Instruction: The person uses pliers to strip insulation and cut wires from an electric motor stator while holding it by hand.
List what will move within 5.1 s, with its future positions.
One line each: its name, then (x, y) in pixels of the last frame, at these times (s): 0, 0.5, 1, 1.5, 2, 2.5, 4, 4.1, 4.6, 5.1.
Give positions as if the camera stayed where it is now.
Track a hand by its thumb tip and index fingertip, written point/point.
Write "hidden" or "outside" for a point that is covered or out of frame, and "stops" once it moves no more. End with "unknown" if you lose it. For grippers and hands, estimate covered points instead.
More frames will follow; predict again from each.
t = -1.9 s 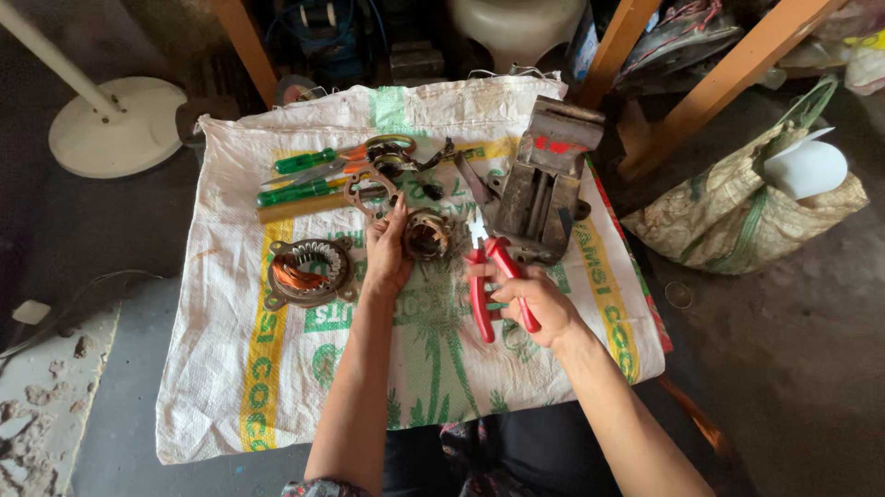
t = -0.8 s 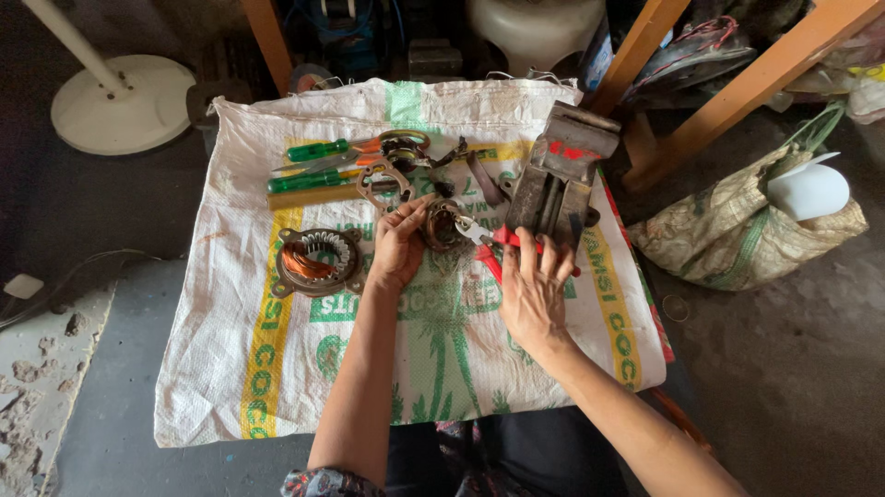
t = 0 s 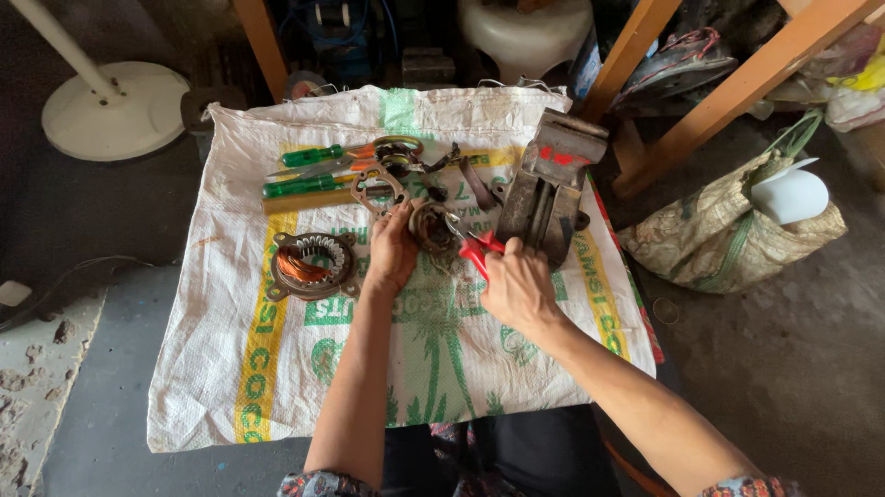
red-handled pliers: (484, 250) (473, 263) (475, 265) (475, 269) (491, 259) (492, 260) (464, 292) (463, 290) (465, 287) (479, 282)
left hand: (404, 205)/(419, 198) (418, 205)/(422, 205) (420, 190)/(415, 203) (409, 197)/(424, 217) (398, 198)/(425, 216) (397, 197)/(421, 206) (404, 199)/(410, 218) (402, 202)/(411, 215) (403, 200)/(413, 218) (410, 207)/(418, 214)
right hand: (504, 281)/(506, 274) (485, 293)/(492, 293) (485, 300)/(489, 293) (486, 304)/(494, 305) (503, 289)/(474, 279) (508, 273)/(480, 270) (487, 312)/(452, 307) (483, 310)/(453, 308) (479, 310)/(453, 308) (492, 308)/(474, 305)

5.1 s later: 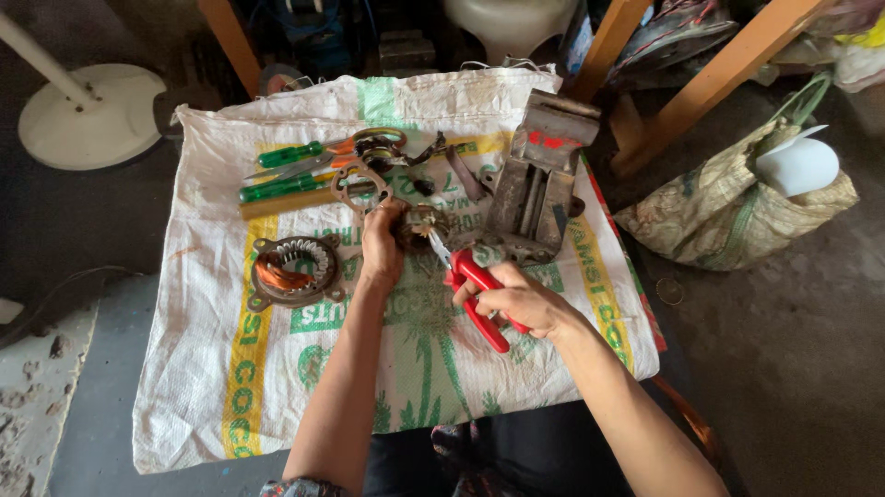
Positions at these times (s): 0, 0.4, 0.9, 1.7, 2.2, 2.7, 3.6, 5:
right hand: (482, 307)/(463, 304) (476, 308)/(460, 304) (472, 300)/(469, 297) (476, 306)/(464, 295) (474, 304)/(463, 297) (463, 300)/(469, 300) (466, 300)/(475, 296) (473, 302)/(482, 296)

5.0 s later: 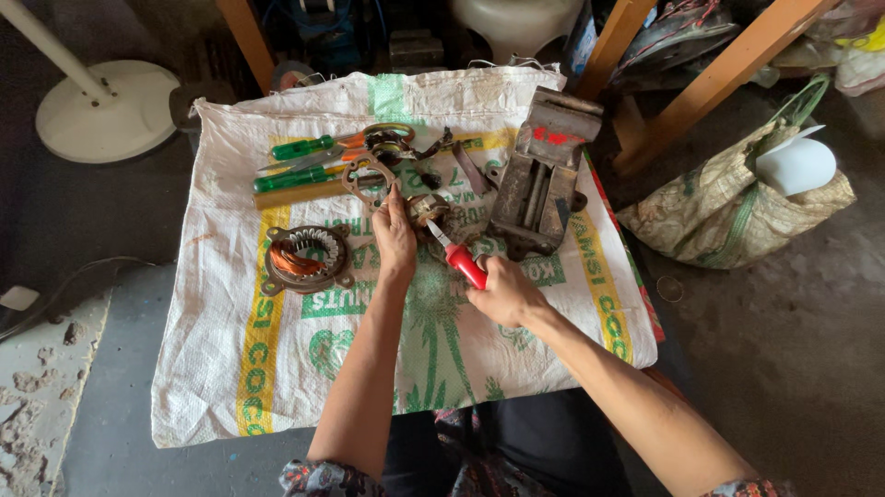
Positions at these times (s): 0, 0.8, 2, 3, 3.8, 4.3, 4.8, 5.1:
left hand: (394, 188)/(418, 202) (398, 187)/(417, 207) (396, 187)/(423, 195) (390, 189)/(421, 197) (395, 189)/(414, 185) (395, 193)/(413, 185) (394, 187)/(419, 196) (397, 190)/(413, 181)
right hand: (476, 293)/(484, 288) (479, 299)/(475, 298) (457, 277)/(467, 269) (447, 296)/(470, 291) (466, 303)/(466, 264) (476, 303)/(463, 296) (471, 302)/(451, 286) (471, 301)/(451, 283)

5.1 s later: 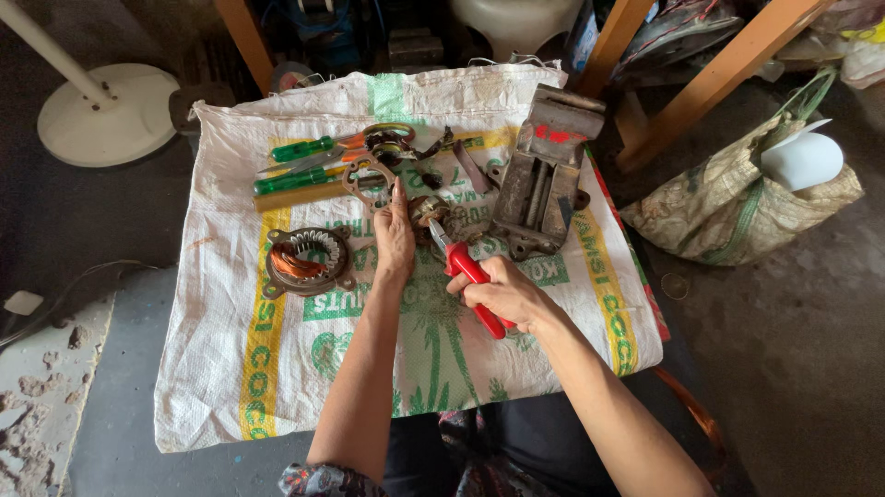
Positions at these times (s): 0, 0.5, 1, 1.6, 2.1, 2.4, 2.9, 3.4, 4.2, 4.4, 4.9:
left hand: (396, 190)/(412, 180) (399, 186)/(426, 202) (398, 186)/(413, 213) (386, 185)/(419, 196) (407, 188)/(414, 181) (412, 201)/(421, 187) (404, 201)/(412, 185) (403, 194)/(423, 199) (402, 195)/(421, 200) (400, 195)/(421, 201) (393, 197)/(413, 211)
right hand: (471, 301)/(452, 283) (468, 299)/(464, 291) (445, 294)/(451, 280) (445, 301)/(464, 289) (453, 301)/(477, 293) (472, 292)/(474, 257) (477, 291)/(471, 291) (473, 294)/(470, 296) (447, 289)/(469, 288) (449, 303)/(469, 288) (461, 300)/(477, 289)

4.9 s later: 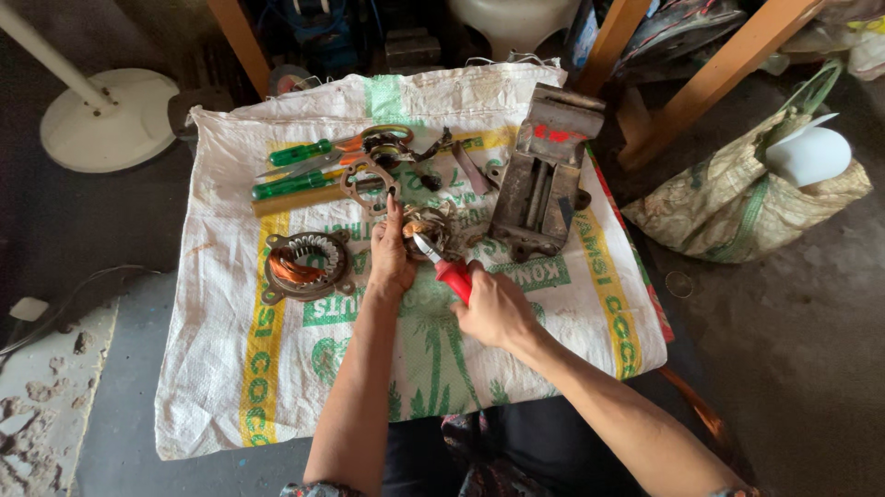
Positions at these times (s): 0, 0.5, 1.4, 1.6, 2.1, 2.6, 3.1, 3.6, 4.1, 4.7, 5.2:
red-handled pliers: (455, 279) (466, 274) (469, 279) (468, 279) (465, 278) (464, 276) (463, 273) (459, 273) (472, 273) stops
right hand: (461, 306)/(476, 294) (480, 297)/(483, 278) (475, 310)/(467, 303) (476, 312)/(466, 301) (472, 312)/(460, 299) (469, 307)/(463, 306) (450, 303)/(458, 293) (490, 293)/(487, 259) (487, 304)/(482, 288) (492, 301)/(494, 278) (486, 295)/(486, 282)

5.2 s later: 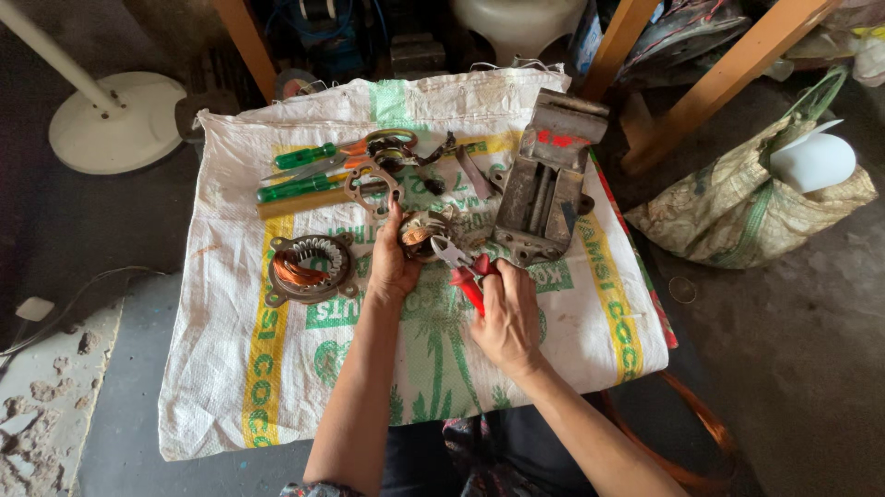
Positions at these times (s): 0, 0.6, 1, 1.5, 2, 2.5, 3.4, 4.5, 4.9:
red-handled pliers: (474, 279) (473, 277) (474, 277) (484, 269) (490, 266) (490, 265) (489, 266) (485, 285) (487, 289)
small motor stator with wrapped windings: (423, 235) (425, 234) (429, 235) (435, 233) (431, 221) (428, 215) (424, 230) (431, 231) (441, 236)
left hand: (390, 204)/(419, 210) (389, 200)/(424, 211) (397, 201)/(426, 211) (418, 226)/(432, 227) (443, 246)/(436, 208) (407, 214)/(419, 216) (392, 201)/(407, 210) (401, 201)/(407, 233) (422, 206)/(432, 238)
right hand: (490, 299)/(489, 285) (487, 299)/(488, 286) (485, 300)/(489, 284) (489, 293)/(496, 274) (491, 291)/(500, 270) (489, 291)/(500, 267) (498, 300)/(502, 275) (492, 325)/(501, 297) (490, 327)/(499, 306)

